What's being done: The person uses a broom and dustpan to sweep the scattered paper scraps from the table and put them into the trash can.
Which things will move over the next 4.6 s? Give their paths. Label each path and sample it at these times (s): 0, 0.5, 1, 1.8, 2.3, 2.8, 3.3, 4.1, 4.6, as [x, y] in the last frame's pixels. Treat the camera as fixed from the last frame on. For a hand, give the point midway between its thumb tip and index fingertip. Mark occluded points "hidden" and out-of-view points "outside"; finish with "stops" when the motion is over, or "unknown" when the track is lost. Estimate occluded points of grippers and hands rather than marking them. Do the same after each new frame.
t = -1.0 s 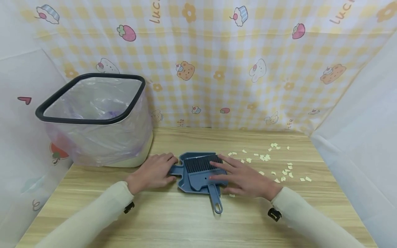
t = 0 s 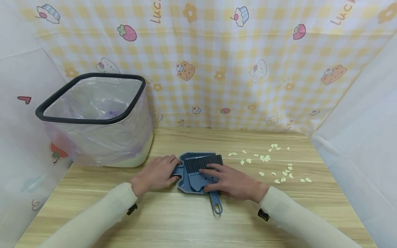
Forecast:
blue plastic dustpan: [189, 173] [188, 173] [188, 174] [191, 175] [194, 176] [197, 174] stops
blue hand brush with black bristles: [207, 176] [206, 176] [206, 176] [208, 174] [206, 167] [211, 159] [223, 155] [239, 163] [241, 164]
right hand: [208, 192] [207, 191] [205, 191] [208, 186] [212, 178] [216, 172] [224, 161] [236, 158] [238, 160]

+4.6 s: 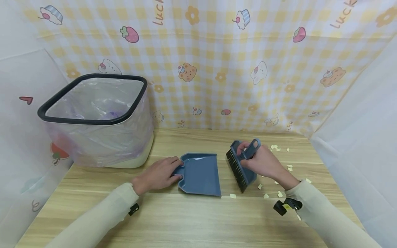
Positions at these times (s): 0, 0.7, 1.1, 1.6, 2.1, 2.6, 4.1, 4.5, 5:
blue hand brush with black bristles: [242, 165] [261, 160] [267, 153] [262, 147] [249, 143] [240, 152] [253, 182] [255, 179] [256, 170]
bunch of pale yellow paper scraps: [249, 159] [249, 159] [249, 159] [249, 159] [249, 159] [246, 160] [238, 171] [233, 170] [233, 170]
right hand: [239, 160] [258, 155] [262, 151] [257, 147] [247, 146] [244, 156] [253, 185] [253, 182] [255, 173]

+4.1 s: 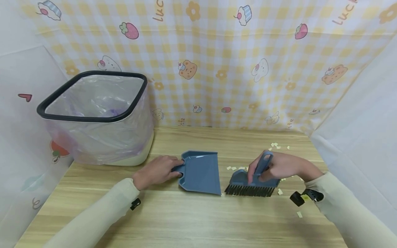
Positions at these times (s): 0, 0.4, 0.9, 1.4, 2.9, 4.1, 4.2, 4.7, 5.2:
blue hand brush with black bristles: [254, 180] [255, 177] [257, 168] [263, 163] [255, 162] [227, 163] [224, 162] [210, 158] [213, 154]
bunch of pale yellow paper scraps: [239, 169] [234, 168] [234, 168] [234, 168] [241, 169] [222, 172] [218, 172] [205, 173] [203, 174]
right hand: [253, 183] [254, 180] [256, 171] [260, 164] [247, 158] [221, 158] [218, 157] [204, 154] [210, 150]

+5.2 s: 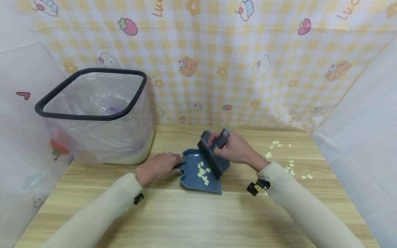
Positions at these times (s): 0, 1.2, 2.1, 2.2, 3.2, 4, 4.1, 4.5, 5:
blue plastic dustpan: [198, 170] [199, 171] [199, 162] [199, 160] [196, 131] [173, 102] [167, 98] [139, 87] [102, 84]
blue hand brush with black bristles: [214, 153] [244, 162] [242, 166] stops
bunch of pale yellow paper scraps: [203, 173] [203, 174] [204, 165] [204, 164] [203, 136] [180, 105] [175, 101] [147, 89] [109, 84]
left hand: [181, 168] [180, 168] [178, 160] [178, 159] [169, 133] [142, 101] [135, 97] [106, 89] [64, 88]
right hand: [211, 149] [241, 153] [237, 158] stops

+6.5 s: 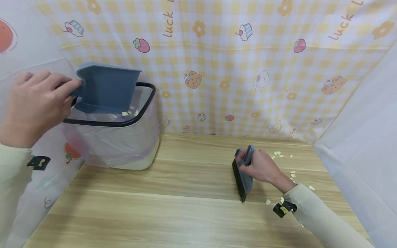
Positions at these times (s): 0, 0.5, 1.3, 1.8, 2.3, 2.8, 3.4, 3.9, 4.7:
blue plastic dustpan: [105, 88] [97, 82] [110, 86] [136, 95] [170, 110] [189, 134] [202, 156] [207, 172] [207, 176]
left hand: [67, 88] [58, 83] [76, 88] [106, 98] [139, 110] [163, 131] [179, 154] [186, 168] [188, 171]

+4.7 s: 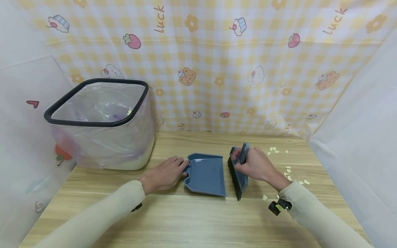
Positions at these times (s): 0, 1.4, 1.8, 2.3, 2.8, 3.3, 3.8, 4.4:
blue hand brush with black bristles: [239, 171] [261, 155] [275, 146] [278, 137] [281, 140] [274, 142] [263, 147] [249, 156]
right hand: [234, 164] [257, 148] [270, 142] [273, 139] [278, 142] [271, 146] [260, 152] [247, 161]

